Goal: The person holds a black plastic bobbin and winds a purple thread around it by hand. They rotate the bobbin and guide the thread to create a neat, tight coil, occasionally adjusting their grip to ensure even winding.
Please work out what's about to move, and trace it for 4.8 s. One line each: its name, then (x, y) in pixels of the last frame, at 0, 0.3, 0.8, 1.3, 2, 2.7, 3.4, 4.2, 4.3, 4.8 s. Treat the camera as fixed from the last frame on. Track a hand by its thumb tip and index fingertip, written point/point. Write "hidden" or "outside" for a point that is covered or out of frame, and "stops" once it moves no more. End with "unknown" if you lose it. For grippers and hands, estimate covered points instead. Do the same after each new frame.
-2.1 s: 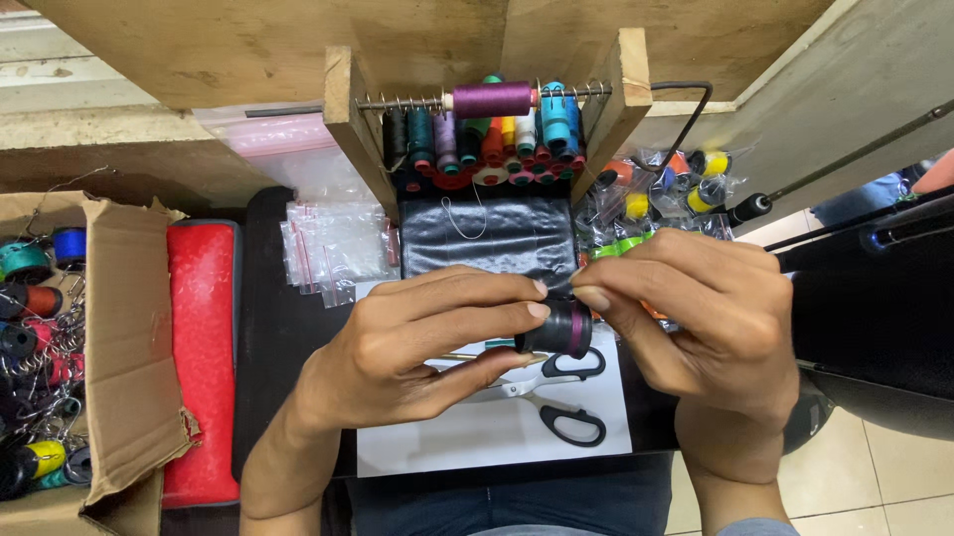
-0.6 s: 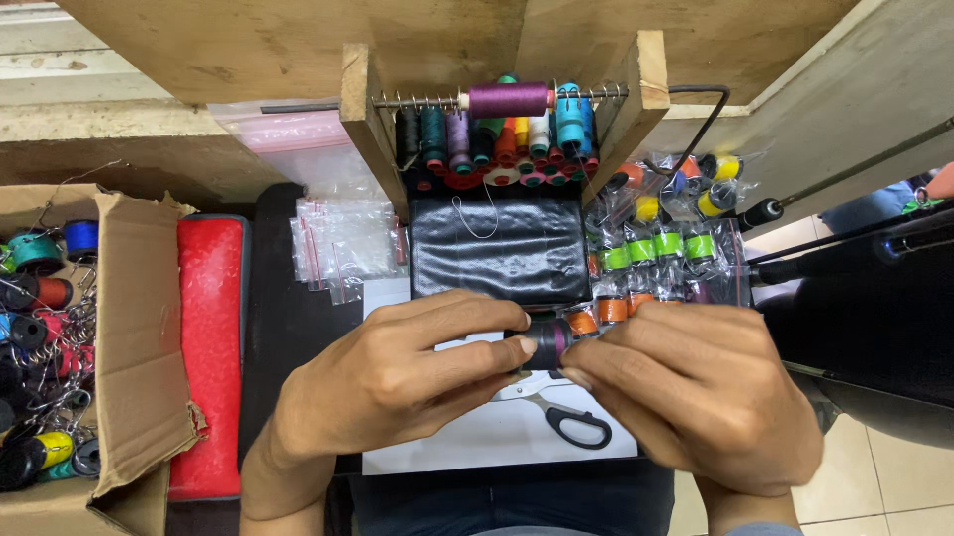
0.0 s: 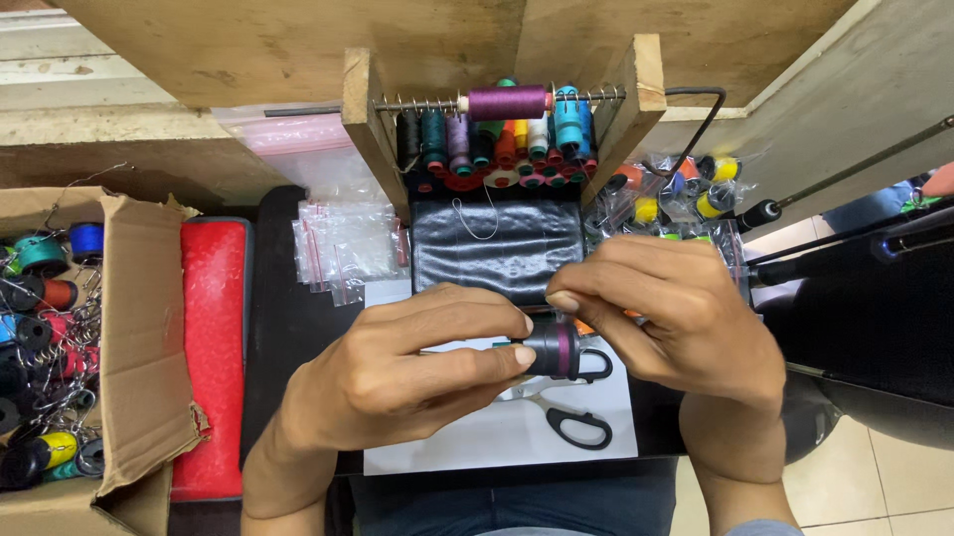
black plastic bobbin with purple thread: (549, 348) (531, 308) (538, 318) (538, 341) (523, 333) (525, 312) (534, 348) (538, 356) (537, 360) (515, 313)
left hand: (515, 377)/(520, 360) (502, 341)/(500, 311) (517, 351)/(516, 325) (514, 363)/(514, 352) (498, 367)/(494, 335) (502, 344)/(505, 317) (502, 371)/(513, 352) (504, 382)/(517, 366) (501, 386)/(514, 369) (497, 353)/(484, 313)
right hand: (562, 292)/(557, 294) (550, 315)/(554, 311) (563, 372)/(558, 372) (558, 353)/(566, 343) (544, 311)/(526, 294) (568, 376)/(557, 373) (561, 329)/(559, 326) (552, 305)/(554, 302) (550, 305)/(552, 303) (531, 321)/(539, 323)

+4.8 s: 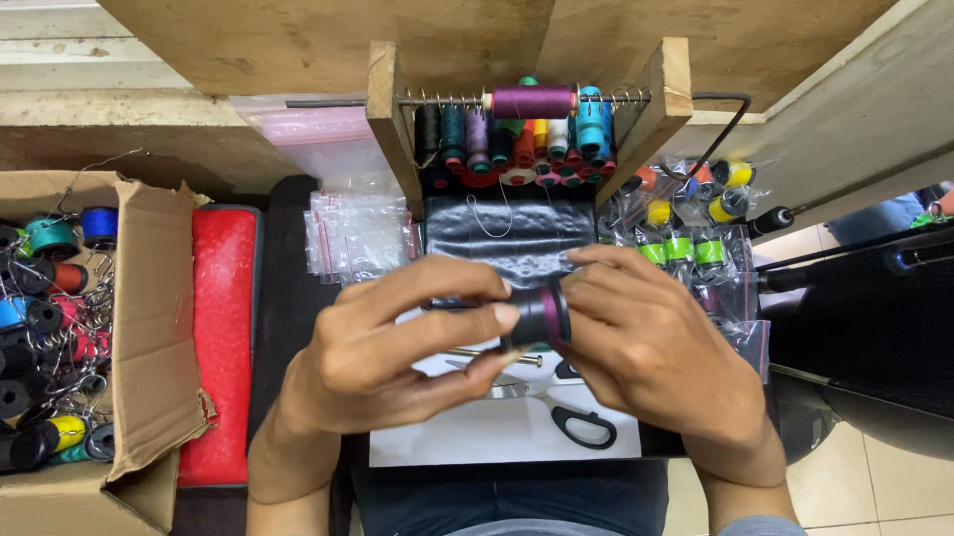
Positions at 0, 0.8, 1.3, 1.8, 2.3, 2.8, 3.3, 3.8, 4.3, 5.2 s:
black plastic bobbin with purple thread: (535, 316) (546, 329) (551, 349) (552, 350) (551, 349) (552, 353) (551, 354) (539, 331) (540, 325) (552, 352)
left hand: (515, 354)/(505, 315) (520, 361)/(525, 337) (525, 372)/(526, 353) (524, 372)/(527, 353) (522, 373)/(528, 354) (525, 377)/(523, 358) (520, 382)/(525, 358) (511, 371)/(508, 327) (513, 352)/(520, 324) (526, 383)/(531, 356)
right hand: (547, 322)/(555, 325) (569, 350)/(573, 336) (567, 311)/(568, 304) (568, 305)/(567, 303) (566, 303)/(566, 301) (565, 294)/(565, 296) (563, 299)/(562, 296) (549, 327)/(529, 314) (558, 391)/(554, 367) (572, 331)/(574, 330)

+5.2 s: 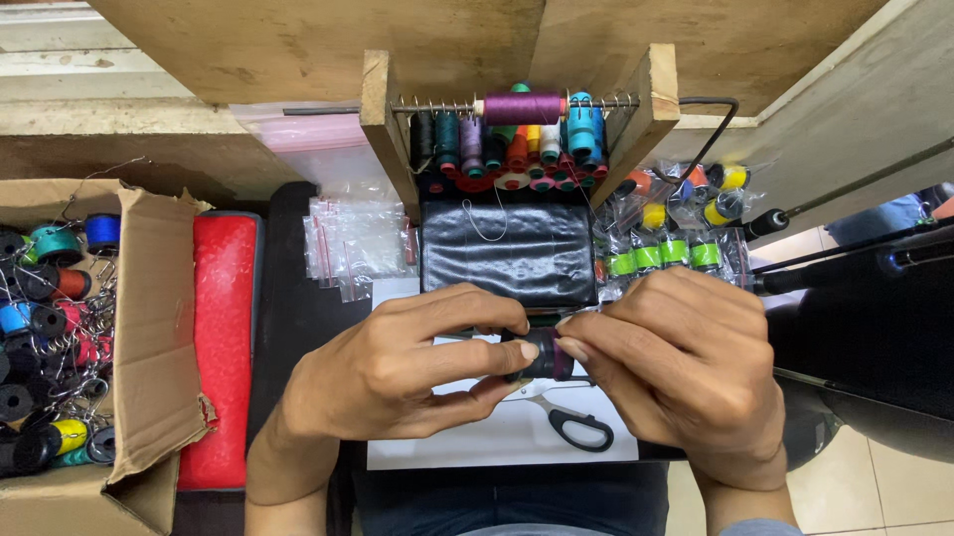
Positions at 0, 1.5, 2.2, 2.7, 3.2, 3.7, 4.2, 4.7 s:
black plastic bobbin with purple thread: (544, 353) (541, 332) (539, 348) (525, 296) (534, 315) (537, 331) (536, 348) (520, 299)
left hand: (519, 384)/(523, 357) (516, 361)/(521, 334) (508, 377)/(510, 358) (502, 328)/(499, 297) (513, 343)/(515, 321) (511, 359)/(519, 337) (507, 375)/(509, 356) (500, 330)/(493, 296)
right hand: (562, 331)/(565, 331) (557, 365)/(562, 351) (558, 286)/(556, 291) (535, 359)/(537, 346) (558, 370)/(557, 365) (556, 330)/(563, 322) (560, 295)/(548, 291) (539, 333)/(529, 325)

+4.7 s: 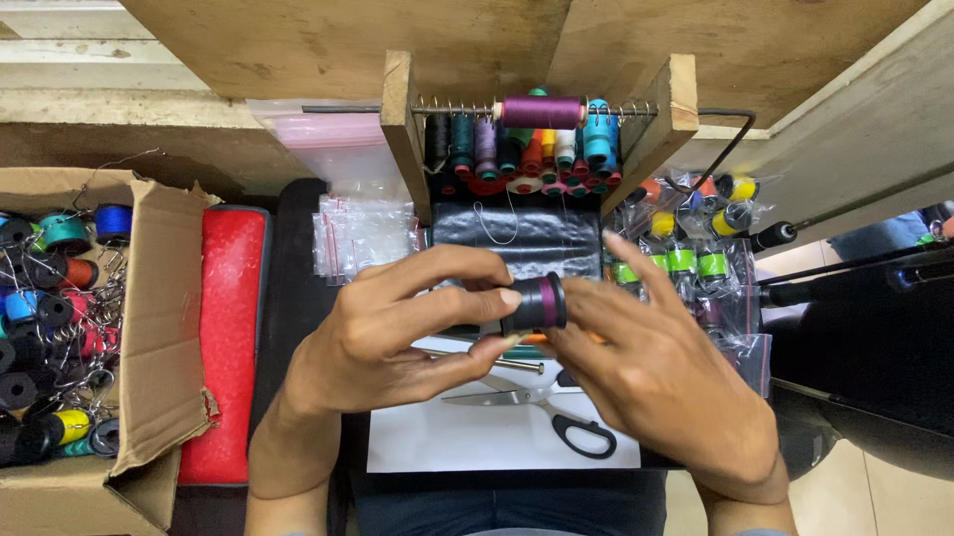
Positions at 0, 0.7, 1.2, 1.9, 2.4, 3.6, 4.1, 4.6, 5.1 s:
black plastic bobbin with purple thread: (534, 304) (540, 316) (546, 342) (537, 322) (533, 299) (548, 347) (555, 360) (542, 333) (538, 303)
left hand: (512, 335)/(507, 300) (517, 340)/(520, 318) (521, 364)/(527, 342) (512, 357)/(508, 318) (508, 328)/(510, 296) (524, 372)/(532, 349) (524, 385)/(529, 369) (514, 364)/(517, 328) (514, 331)/(511, 306)
right hand: (549, 338)/(538, 330) (569, 385)/(568, 376) (573, 332)/(575, 325) (566, 313)/(565, 314) (547, 364)/(534, 340) (573, 357)/(573, 344) (570, 307)/(572, 304) (558, 310)/(538, 301) (552, 372)/(548, 349)

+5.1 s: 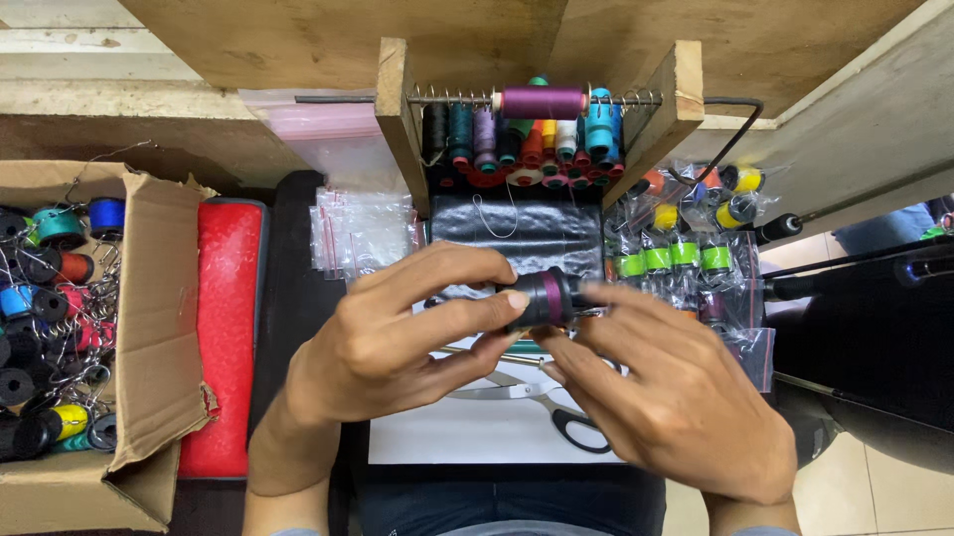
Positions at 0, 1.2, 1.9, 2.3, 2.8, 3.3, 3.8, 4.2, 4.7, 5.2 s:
black plastic bobbin with purple thread: (538, 299) (556, 355) (538, 309) (536, 331) (535, 348) (540, 373) (542, 389) (542, 390) (546, 392) (518, 335)
left hand: (514, 327)/(510, 303) (521, 373)/(528, 363) (511, 339)/(510, 315) (506, 361)/(514, 337) (511, 363)/(509, 358) (510, 388)/(520, 377) (510, 409)/(518, 389) (510, 420)/(511, 391) (514, 421)/(515, 392) (509, 372)/(484, 331)
right hand: (552, 368)/(548, 346) (577, 307)/(571, 309) (540, 347)/(570, 353) (565, 383)/(565, 379) (559, 361)/(564, 359) (552, 338)/(553, 330) (562, 333)/(557, 337) (561, 333)/(554, 337) (560, 331)/(554, 339) (524, 352)/(523, 334)

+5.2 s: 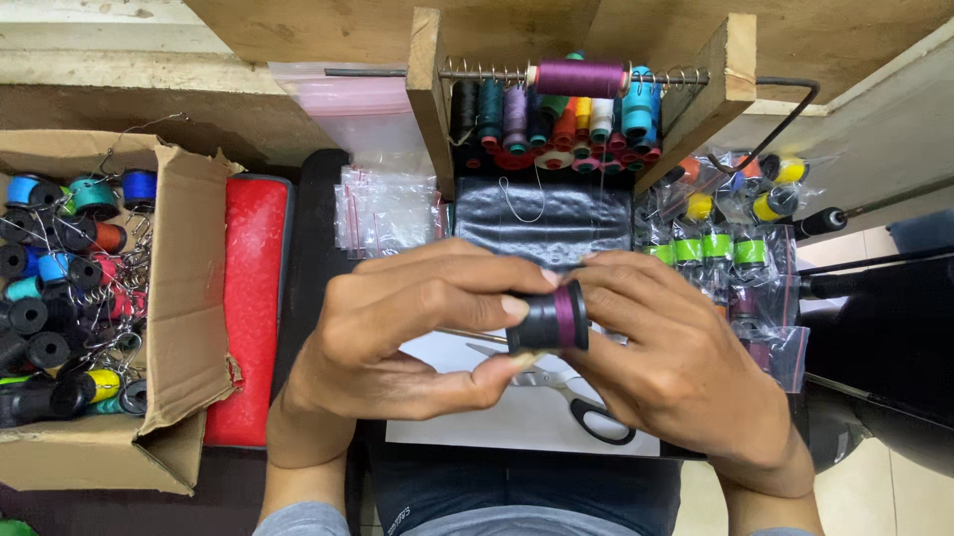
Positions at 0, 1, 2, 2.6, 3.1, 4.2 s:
black plastic bobbin with purple thread: (547, 320) (556, 321) (541, 316) (547, 309) (546, 326) (525, 312)
left hand: (536, 358)/(512, 314) (531, 341)/(540, 322) (515, 351)/(509, 313) (519, 331)/(526, 311) (517, 344)/(527, 329) (508, 345)/(502, 307)
right hand: (549, 338)/(548, 320) (587, 329)/(589, 325) (539, 331)/(546, 314) (564, 363)/(560, 358) (576, 360)/(573, 357) (528, 332)/(537, 328)

